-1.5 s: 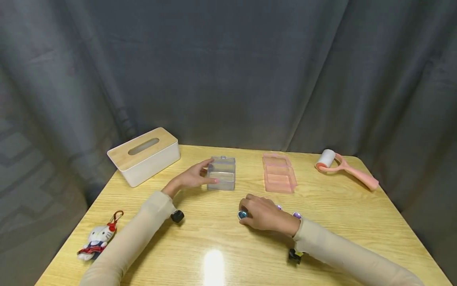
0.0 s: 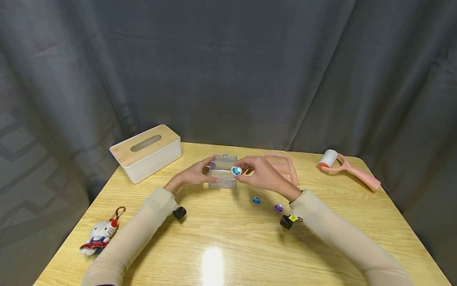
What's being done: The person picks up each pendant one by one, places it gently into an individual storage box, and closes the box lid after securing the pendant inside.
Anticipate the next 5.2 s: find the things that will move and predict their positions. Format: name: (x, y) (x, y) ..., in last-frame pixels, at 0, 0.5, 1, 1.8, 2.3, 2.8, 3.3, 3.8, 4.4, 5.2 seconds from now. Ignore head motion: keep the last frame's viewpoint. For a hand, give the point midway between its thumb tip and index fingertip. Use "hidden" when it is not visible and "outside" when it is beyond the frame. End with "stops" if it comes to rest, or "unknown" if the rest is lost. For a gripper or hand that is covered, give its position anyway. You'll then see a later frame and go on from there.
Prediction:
blue heart pendant: (236, 171) (231, 163) (227, 162) (221, 166) (218, 168) (217, 168) (216, 170) (215, 170) (216, 174) (216, 174)
right hand: (236, 174) (230, 166) (227, 164) (220, 169) (217, 170) (216, 171) (215, 173) (215, 173) (225, 166) (261, 194)

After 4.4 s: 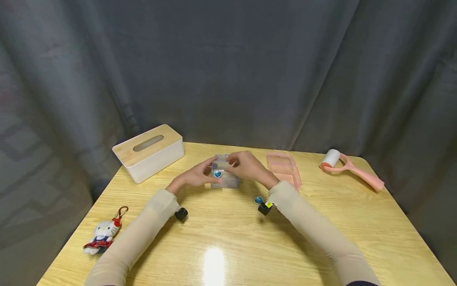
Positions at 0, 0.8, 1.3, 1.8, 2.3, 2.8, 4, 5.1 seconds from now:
blue heart pendant: (258, 199) (258, 199) (258, 199) (258, 199) (255, 198) (255, 197) (252, 194) (238, 168)
right hand: (228, 167) (264, 194) (264, 207) (260, 204) (258, 202) (257, 202) (254, 198) (238, 169)

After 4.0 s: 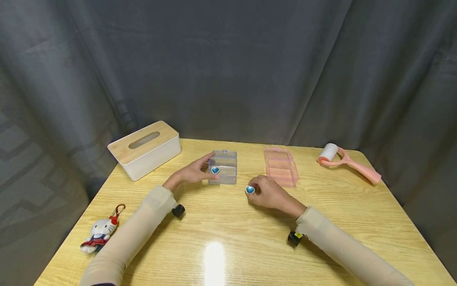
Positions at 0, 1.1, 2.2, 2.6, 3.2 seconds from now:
blue heart pendant: (250, 190) (235, 164) (228, 167) stops
right hand: (252, 194) (235, 165) (227, 170) stops

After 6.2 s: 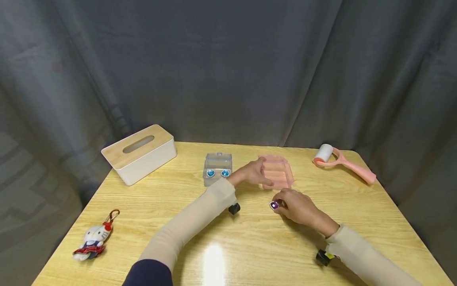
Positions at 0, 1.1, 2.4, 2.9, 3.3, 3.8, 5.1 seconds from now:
purple heart pendant: (274, 205) (281, 176) (270, 172) (267, 172) (267, 177) stops
purple heart pendant: (294, 212) (294, 212) (294, 212) (294, 212) (294, 212) (294, 212) (294, 193)
right hand: (277, 210) (285, 180) (273, 176) (271, 177) (277, 173) (302, 208) (296, 197)

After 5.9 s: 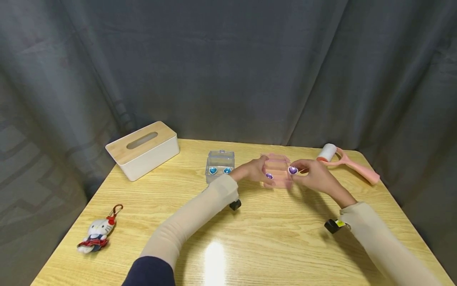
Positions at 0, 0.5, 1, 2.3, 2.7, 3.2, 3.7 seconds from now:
purple heart pendant: (293, 170) (287, 172) (284, 172) (277, 175) stops
right hand: (295, 173) (290, 175) (287, 176) (294, 159) (294, 159) (290, 156) (294, 144)

